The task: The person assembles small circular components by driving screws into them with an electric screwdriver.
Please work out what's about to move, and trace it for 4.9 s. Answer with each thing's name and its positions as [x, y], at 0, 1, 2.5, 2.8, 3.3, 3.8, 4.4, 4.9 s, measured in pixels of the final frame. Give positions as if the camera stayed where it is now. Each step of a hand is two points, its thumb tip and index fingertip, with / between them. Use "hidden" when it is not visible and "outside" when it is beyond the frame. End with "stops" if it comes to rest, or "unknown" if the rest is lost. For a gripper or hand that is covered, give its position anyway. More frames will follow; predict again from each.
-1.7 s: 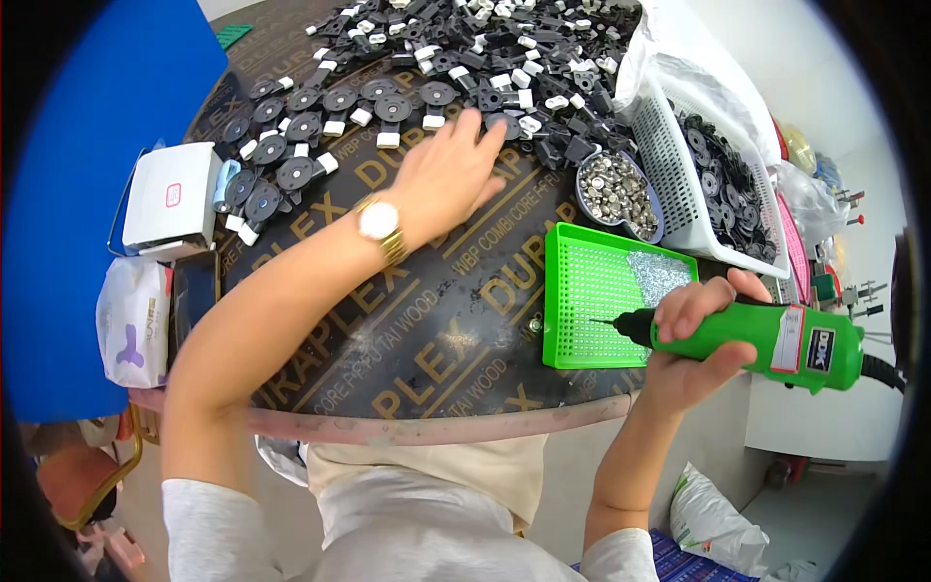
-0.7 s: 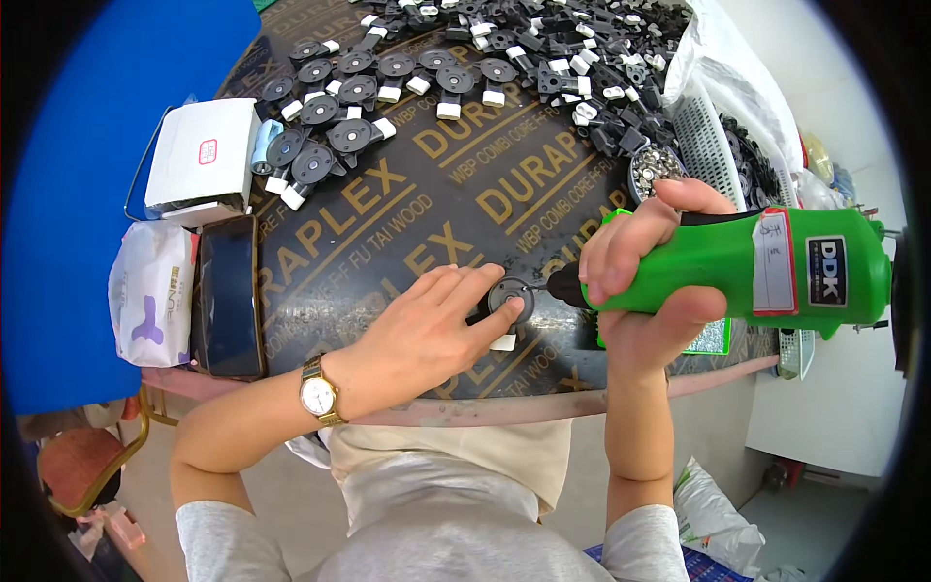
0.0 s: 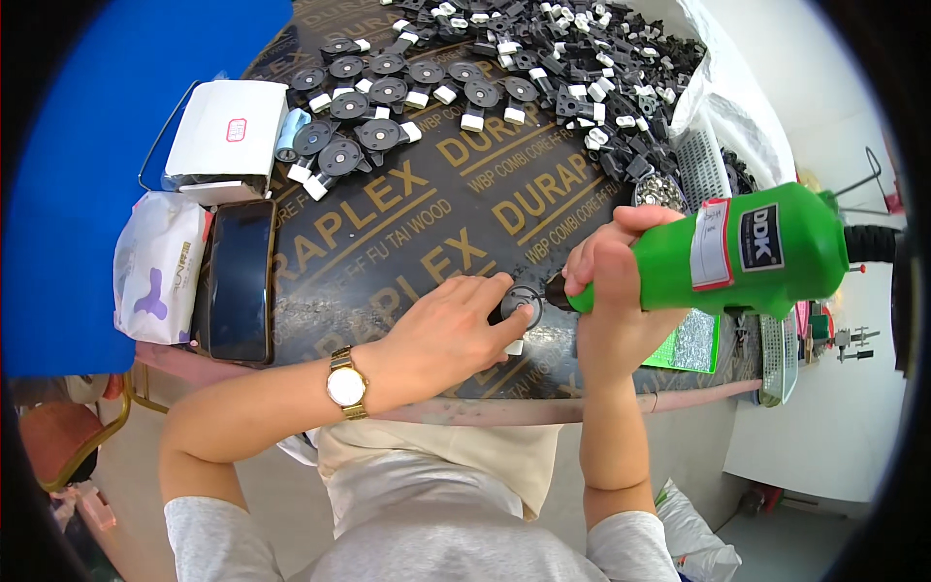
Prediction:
green electric screwdriver: [706, 259] [757, 302] [713, 295] [693, 227] [758, 319] [756, 297] stops
black disc component with white tab: [519, 308] [524, 313] [536, 313] [538, 308] [539, 308] [497, 323] [504, 330] [518, 332]
left hand: [495, 353]/[526, 313] [511, 349]/[524, 314] [515, 348]/[532, 314] [518, 344]/[535, 311] [513, 349]/[534, 311] [488, 358]/[493, 338] [487, 370]/[497, 341] [502, 382]/[515, 343]
right hand: [597, 238]/[621, 215] [753, 294]/[739, 253] [617, 280]/[634, 221] [607, 208]/[621, 189] [772, 335]/[738, 230] [752, 287]/[739, 242] [743, 290]/[731, 241] [747, 293]/[734, 240]

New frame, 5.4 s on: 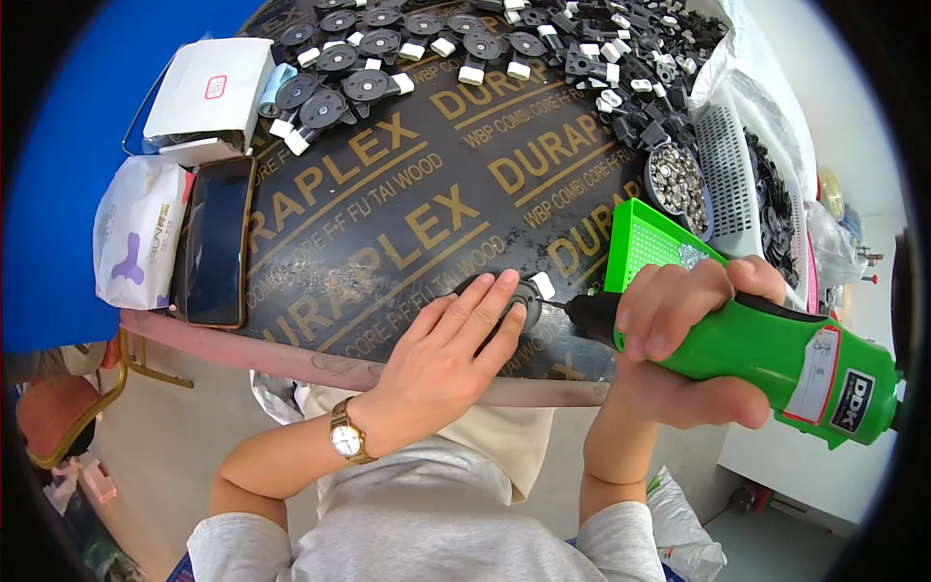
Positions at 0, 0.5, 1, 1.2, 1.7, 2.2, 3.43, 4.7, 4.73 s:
green electric screwdriver: [754, 354] [748, 341] [745, 339] [742, 342] [724, 313] [802, 312] [791, 308] [768, 370] [767, 369]
black disc component with white tab: [527, 44] [527, 44] [527, 44] [527, 44] [527, 44] [527, 44] [527, 44] [529, 326] [530, 326]
left hand: [488, 352]/[513, 311] [490, 348]/[511, 310] [490, 347]/[510, 312] [492, 347]/[513, 310] [496, 345]/[516, 311] [501, 342]/[511, 312] [363, 402]/[358, 382] [502, 359]/[520, 328] [503, 361]/[521, 329]
right hand: [744, 474]/[751, 254] [750, 453]/[738, 243] [752, 445]/[732, 242] [742, 447]/[724, 243] [598, 293]/[649, 224] [815, 317]/[798, 227] [807, 317]/[789, 240] [740, 460]/[738, 262] [735, 464]/[736, 264]

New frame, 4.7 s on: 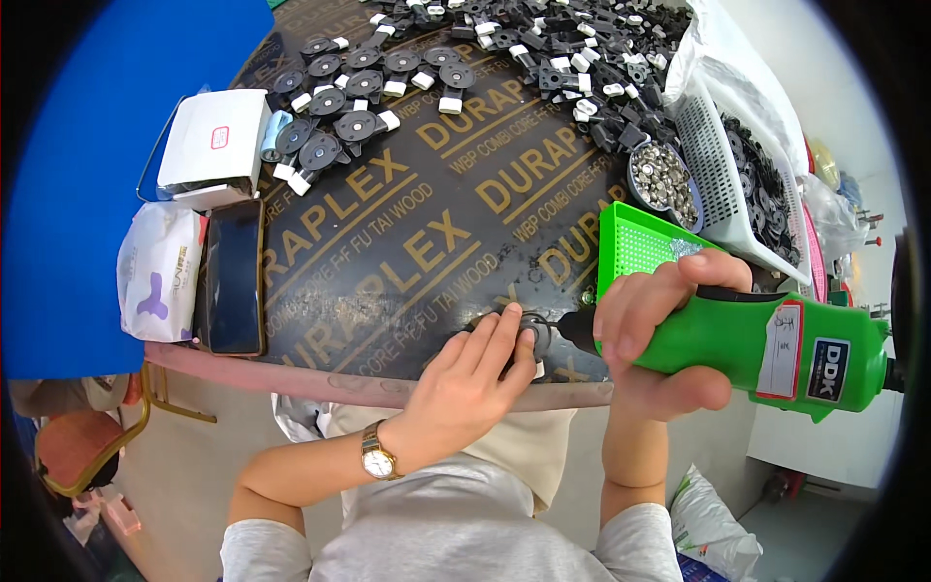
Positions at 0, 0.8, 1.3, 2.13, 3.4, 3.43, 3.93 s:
green electric screwdriver: [742, 343] [723, 339] [689, 347] [758, 246] [703, 278] [698, 273] [700, 261]
black disc component with white tab: [529, 335] [533, 334] [530, 332] [538, 337] [543, 307] stops
left hand: [509, 370]/[522, 339] [532, 377]/[528, 340] [530, 363]/[522, 352] [538, 373]/[522, 351] [531, 349]/[539, 311] [530, 346]/[537, 311] [536, 346]/[547, 310]
right hand: [723, 441]/[698, 248] [655, 435]/[665, 249] [595, 338]/[642, 250] [752, 252]/[733, 188] [688, 347]/[649, 195] [657, 322]/[637, 194] [615, 232]/[651, 189]

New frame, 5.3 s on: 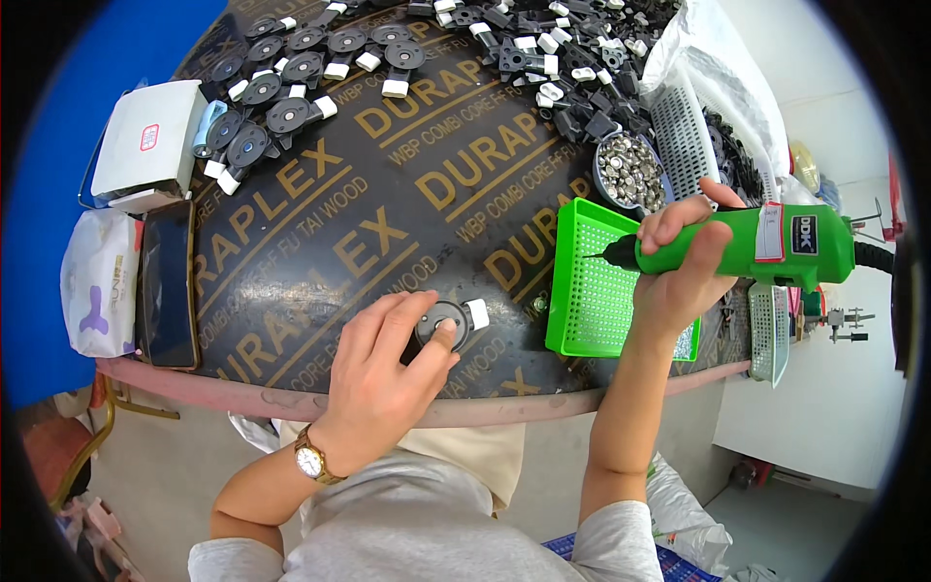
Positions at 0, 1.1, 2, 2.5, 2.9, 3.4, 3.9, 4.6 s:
green electric screwdriver: [739, 243] [656, 342] [744, 247] [734, 230] [757, 261] [791, 313] [724, 262] [650, 145]
black disc component with white tab: [442, 326] [459, 321] [344, 473] hidden hidden hidden hidden hidden
black disc component with white tab: [404, 55] [404, 55] [404, 55] [404, 55] [404, 55] [400, 70] [454, 262] [452, 260]
left hand: [442, 357]/[447, 329] [446, 358]/[459, 331] [358, 493]/[349, 460] [264, 401]/[259, 384] [302, 456]/[311, 428] [399, 114]/[399, 74] [437, 323]/[449, 263] [436, 321]/[450, 266]
right hand: [719, 219]/[708, 182] [481, 376]/[567, 229] [734, 216]/[722, 183] [702, 199]/[697, 172] [758, 243]/[739, 193] [824, 338]/[800, 224] [746, 302]/[651, 123] [458, 157]/[514, 111]

